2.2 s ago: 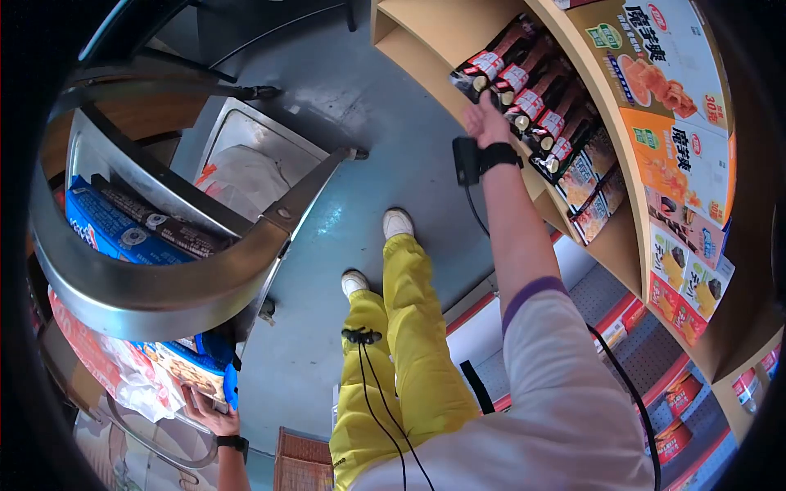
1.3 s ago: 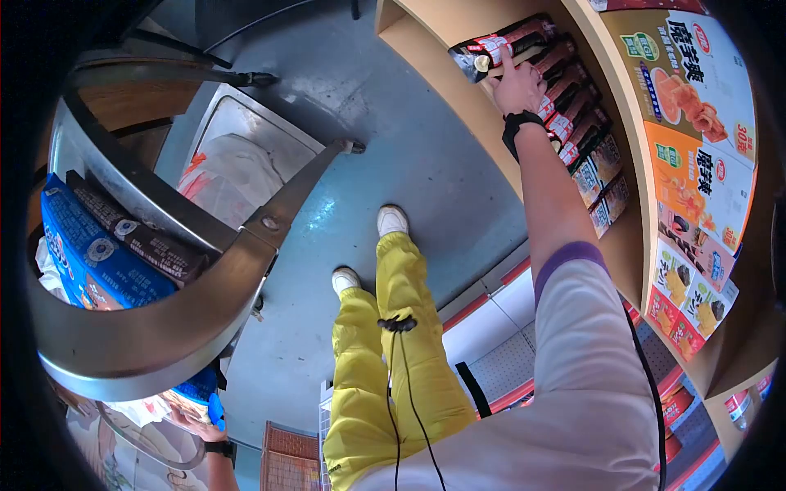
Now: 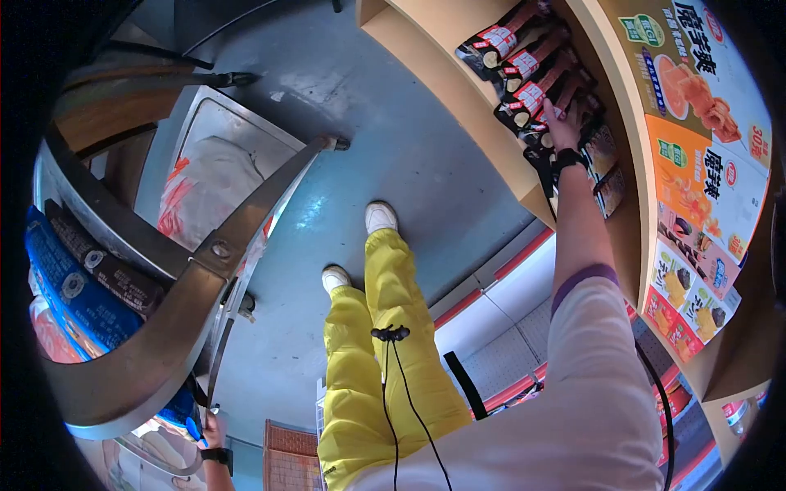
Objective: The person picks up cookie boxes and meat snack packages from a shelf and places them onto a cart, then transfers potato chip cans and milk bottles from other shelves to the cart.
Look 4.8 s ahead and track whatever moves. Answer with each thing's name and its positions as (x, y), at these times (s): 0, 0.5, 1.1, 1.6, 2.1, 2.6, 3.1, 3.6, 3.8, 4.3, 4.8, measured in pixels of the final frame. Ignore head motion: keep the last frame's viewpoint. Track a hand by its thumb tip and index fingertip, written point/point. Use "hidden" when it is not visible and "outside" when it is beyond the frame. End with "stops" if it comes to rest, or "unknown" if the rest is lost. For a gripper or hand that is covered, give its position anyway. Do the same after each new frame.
pair of blue cookie packs: (92, 313) (92, 313) (92, 313) (92, 313) (92, 313) (92, 313) (111, 348) (116, 358) (114, 381) (107, 403) (103, 410)
bunch of black and red meat snack packs: (534, 76) (495, 23) outside outside stops
right hand: (544, 100)/(576, 98) (496, 46)/(543, 41) (474, 6)/(509, 5) (347, 283)/(346, 276) (150, 461)/(159, 405) (168, 403)/(182, 394) (146, 426)/(170, 370) (149, 413)/(169, 362) (154, 425)/(166, 382) (154, 432)/(156, 381) (140, 413)/(163, 370)

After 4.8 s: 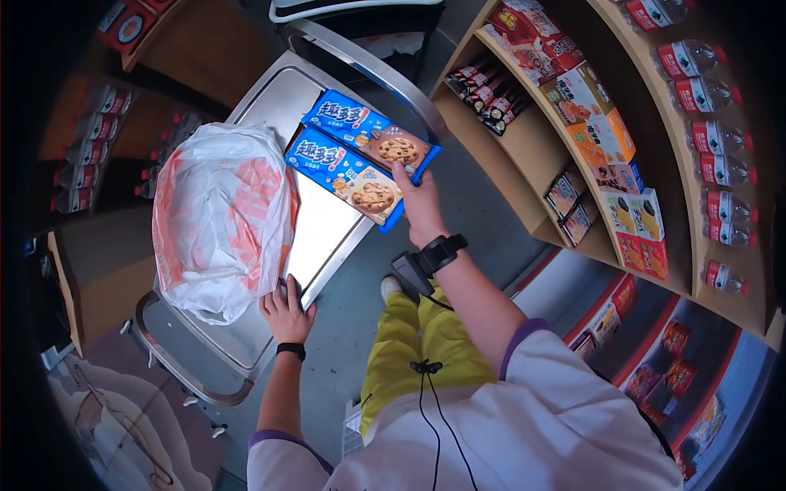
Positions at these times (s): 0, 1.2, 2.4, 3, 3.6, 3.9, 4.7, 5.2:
pair of blue cookie packs: (361, 158) (516, 224) (543, 153) (546, 157) stops
left hand: (312, 304)/(288, 276) (311, 300)/(286, 275) (298, 295)/(286, 275) (297, 297)/(285, 277) (310, 304)/(285, 279) stops
right hand: (395, 165)/(401, 168) (544, 246)/(536, 239) (527, 155)/(549, 150) (522, 162)/(543, 151) (449, 222)/(446, 221) (415, 190)/(414, 186) (382, 175)/(394, 180) (392, 194)/(399, 197)

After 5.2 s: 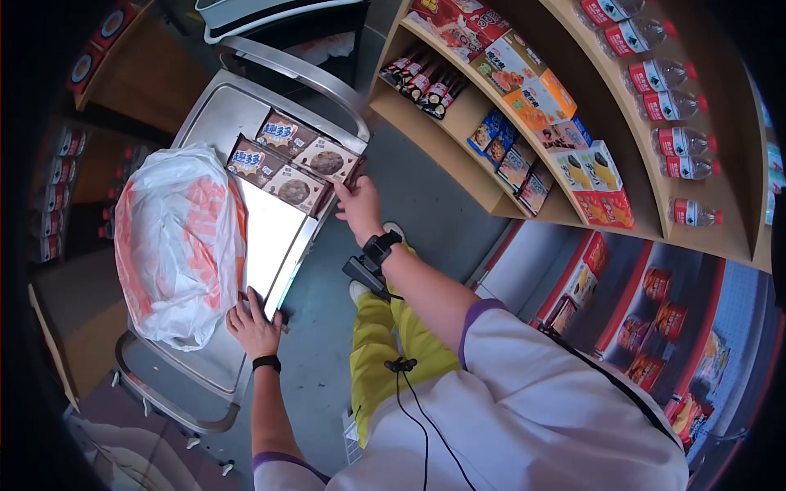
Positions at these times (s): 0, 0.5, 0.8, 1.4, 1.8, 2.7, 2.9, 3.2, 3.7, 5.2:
pair of brown cookie packs: (295, 162) (287, 162) (288, 160) (303, 171) (302, 171) (304, 169) (305, 169) (307, 169) (314, 172) (474, 116)
right hand: (333, 187)/(341, 189) (317, 186)/(334, 186) (320, 189)/(336, 180) (330, 198)/(343, 191) (333, 190)/(343, 179) (342, 178)/(346, 173) (333, 183)/(344, 176) (337, 178)/(345, 172) (347, 179)/(353, 167) (474, 117)/(471, 118)

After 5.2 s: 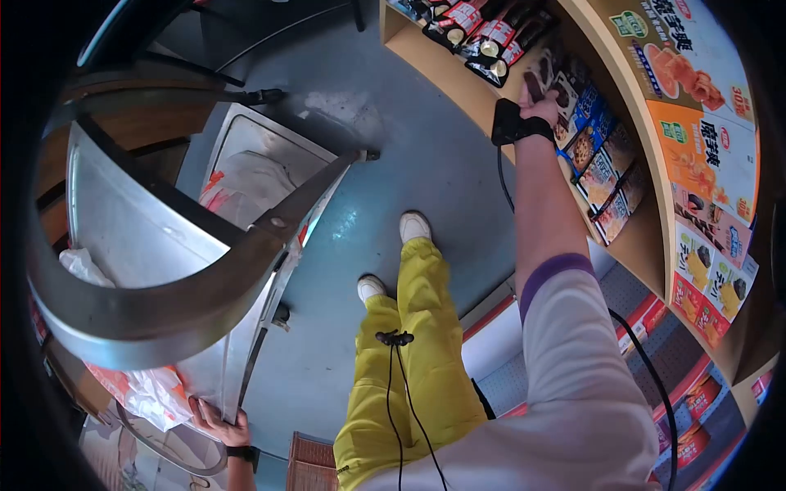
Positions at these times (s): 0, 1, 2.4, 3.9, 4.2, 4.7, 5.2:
pair of brown cookie packs: (555, 86) (547, 72) (547, 90) stops
stainless steel cart: (166, 307) (166, 307) (166, 307) (142, 365) (155, 352) (157, 345) (170, 349)
left hand: (239, 409)/(199, 401) (238, 410)/(199, 401) (230, 412)/(191, 405) (168, 475)/(149, 474) (157, 451)/(149, 444) (161, 447)/(155, 440) (172, 451)/(167, 445)
right hand: (556, 89)/(548, 87) (517, 107)/(522, 75) (428, 331)/(432, 329) unknown

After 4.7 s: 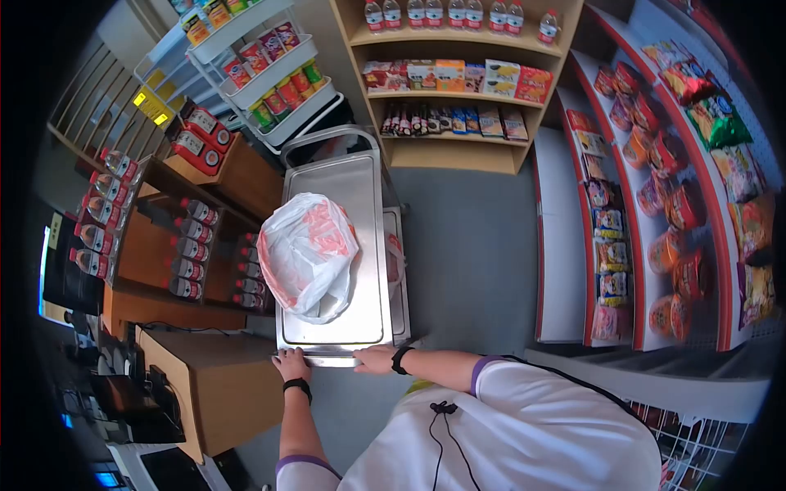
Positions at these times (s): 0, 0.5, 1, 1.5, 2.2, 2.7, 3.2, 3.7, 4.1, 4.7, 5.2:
left hand: (305, 361)/(300, 354) (316, 374)/(312, 369) (314, 378)/(309, 362) (404, 271)/(383, 240) (387, 202)/(368, 181) (379, 201)/(365, 185) stops
right hand: (357, 372)/(359, 360) (373, 382)/(376, 369) (422, 333)/(418, 319) (524, 260)/(526, 261) (496, 148)/(498, 145) (476, 114)/(474, 109) (485, 122)/(482, 113) (490, 126)/(489, 116) (461, 127)/(459, 116) (441, 127)/(440, 114) (437, 131)/(437, 119)

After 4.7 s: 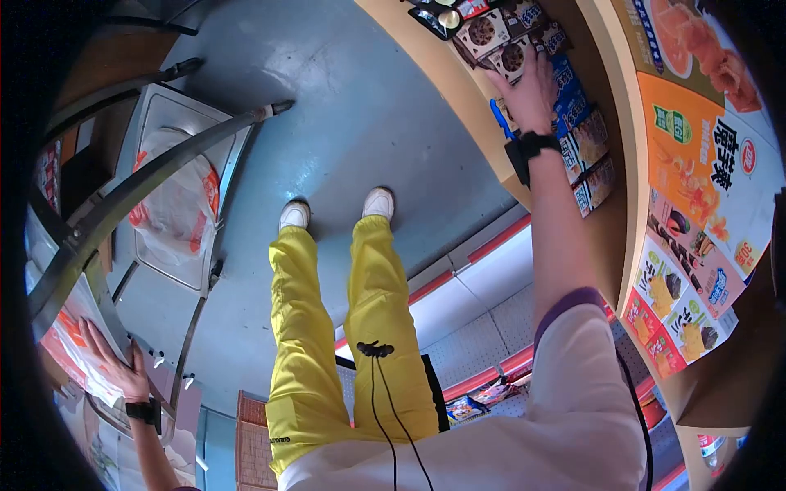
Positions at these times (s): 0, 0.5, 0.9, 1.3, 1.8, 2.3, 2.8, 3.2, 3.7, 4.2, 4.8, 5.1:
pair of brown cookie packs: (512, 39) (508, 39) (511, 56) stops
stainless steel cart: (80, 307) (80, 307) (80, 307) (80, 307) (80, 307) (80, 307) (80, 307) (80, 307) (80, 307) (80, 307) (94, 322) (96, 333)
left hand: (125, 339)/(89, 321) (124, 339)/(87, 321) (127, 341)/(89, 324) (127, 343)/(89, 327) (126, 340)/(90, 324) (129, 347)/(89, 330) (136, 359)/(88, 344) (132, 419)/(96, 412) (133, 445)/(112, 436) (132, 437)/(116, 423) (130, 440)/(122, 426) (140, 447)/(129, 432)
right hand: (489, 71)/(531, 45) (471, 65)/(510, 43) (417, 198)/(425, 182) (528, 213)/(557, 199) (525, 189)/(558, 179) (419, 261)/(425, 254) (361, 375)/(365, 365) (380, 414)/(383, 405) (358, 403)/(360, 404) (272, 457)/(275, 449) (169, 465)/(152, 456) (178, 469)/(164, 465)

